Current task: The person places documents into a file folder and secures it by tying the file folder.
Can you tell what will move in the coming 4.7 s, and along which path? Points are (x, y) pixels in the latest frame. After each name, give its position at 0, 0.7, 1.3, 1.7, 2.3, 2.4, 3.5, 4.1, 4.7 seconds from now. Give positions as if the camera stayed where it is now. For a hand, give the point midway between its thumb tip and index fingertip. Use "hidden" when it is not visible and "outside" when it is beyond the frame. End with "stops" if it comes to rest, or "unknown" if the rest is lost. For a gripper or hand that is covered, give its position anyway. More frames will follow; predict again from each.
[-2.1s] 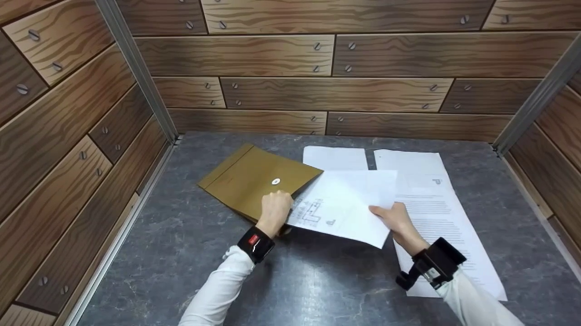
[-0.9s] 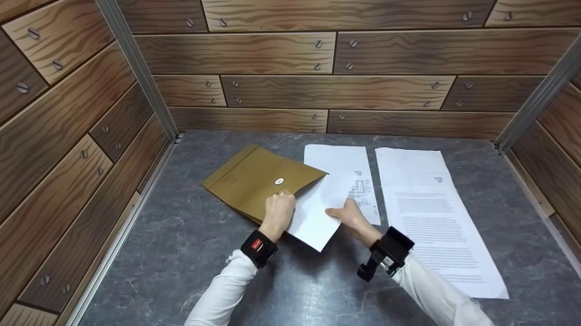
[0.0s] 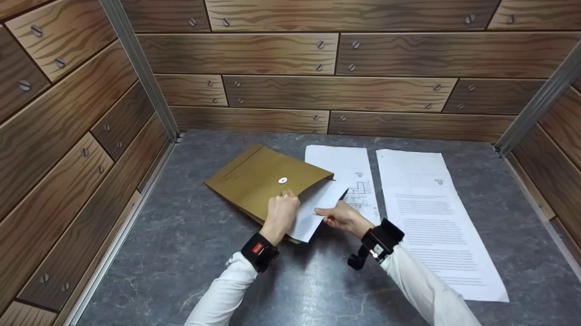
brown string-tie file folder: (265, 183) (264, 181) (267, 183) (267, 184) (251, 179) (247, 179) (241, 179) stops
white sheet with diagram: (316, 205) (312, 203) (307, 197) (305, 197) (277, 195) (271, 196) hidden hidden hidden
left hand: (298, 199) (293, 193) (295, 195) (293, 195) (265, 195) (259, 194) (257, 209) (309, 216) (331, 225)
right hand: (325, 214) (325, 215) (311, 213) (311, 211) (337, 210) (342, 210) (385, 207) (460, 218) (473, 234)

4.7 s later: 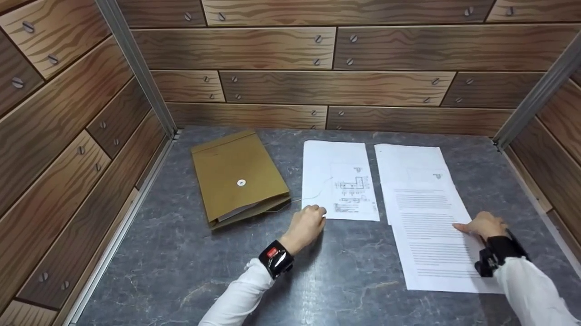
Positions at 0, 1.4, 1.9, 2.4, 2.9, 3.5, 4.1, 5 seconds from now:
white printed text document: (438, 234) hidden (363, 194) (345, 199) (342, 202) (336, 201) (338, 203) (350, 214)
left hand: (330, 220) (316, 206) (321, 195) (325, 192) (325, 198) (319, 198) (320, 198) (331, 204)

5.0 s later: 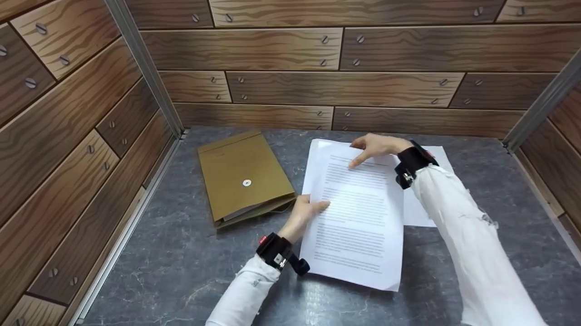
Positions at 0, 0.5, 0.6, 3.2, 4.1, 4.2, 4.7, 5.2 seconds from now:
brown string-tie file folder: (245, 177) (245, 177) (245, 177) (245, 177) (246, 175) (247, 175) (252, 174) (257, 174)
white printed text document: (355, 216) (353, 221) (353, 222) (374, 183) (370, 181) (370, 180) (368, 188) (355, 187)
left hand: (336, 205) (335, 207) (336, 208) (270, 201) (263, 196) (266, 196) (278, 190) (289, 189)
right hand: (357, 160) (364, 176) (368, 179) (415, 193) (412, 191) (412, 190) (408, 195) (400, 193)

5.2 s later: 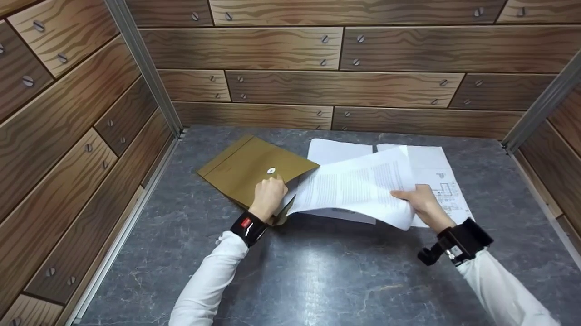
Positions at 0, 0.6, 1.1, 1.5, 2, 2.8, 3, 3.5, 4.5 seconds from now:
brown string-tie file folder: (256, 174) (263, 175) (266, 175) (265, 176) (267, 176) (267, 176) (268, 177) (267, 177) (238, 176)
white printed text document: (354, 187) (342, 187) (330, 186) (324, 193) (319, 192) (314, 190) (311, 187) (308, 186) (266, 195)
left hand: (289, 189) (303, 187) (308, 188) (305, 182) (305, 179) (305, 180) (305, 182) (301, 183) (254, 194)
right hand: (399, 194) (372, 193) (345, 186) (340, 197) (329, 201) (330, 204) (320, 202) (312, 203) (364, 194)

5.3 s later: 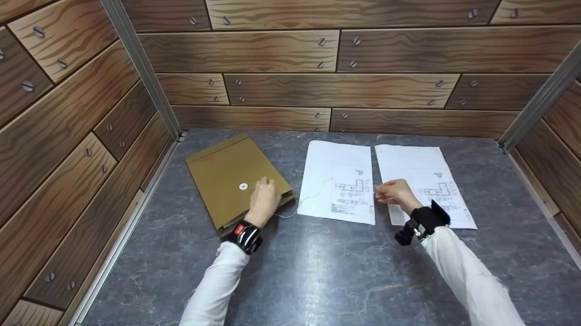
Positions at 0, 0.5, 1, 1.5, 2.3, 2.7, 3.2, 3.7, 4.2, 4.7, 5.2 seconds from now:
white sheet with diagram: (338, 181) (338, 181) (338, 181) (346, 184) (364, 165) (388, 164) (364, 176) (341, 197) (337, 222) (340, 230) (341, 232)
left hand: (283, 194) (313, 182) (313, 187) (319, 196) (337, 188) (348, 183) (333, 193) (319, 205) (315, 218) (315, 223) (318, 225)
right hand: (383, 193) (384, 191) (381, 193) (380, 198) (397, 192) (408, 190) (399, 194) (397, 178) (386, 178) (375, 188) (368, 204)

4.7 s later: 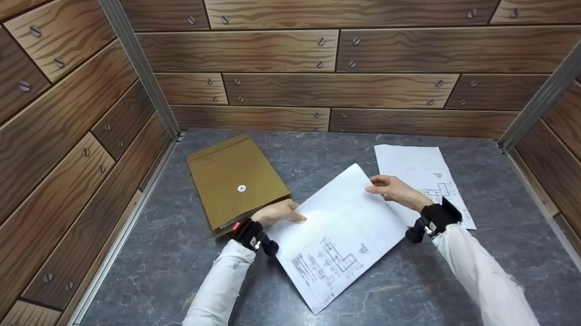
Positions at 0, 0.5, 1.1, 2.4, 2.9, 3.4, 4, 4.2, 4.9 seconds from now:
brown string-tie file folder: (238, 183) (238, 183) (238, 183) (238, 183) (238, 183) (238, 183) (239, 175) (243, 173) (254, 173)
white sheet with diagram: (337, 235) (340, 236) (351, 229) hidden (382, 197) (383, 198) (386, 185) (384, 181) (372, 180)
left hand: (314, 224) (316, 225) (320, 208) (294, 200) (259, 208) (247, 212) (252, 196) (260, 189) (283, 182)
right hand: (374, 188) (368, 204) (381, 204) unknown

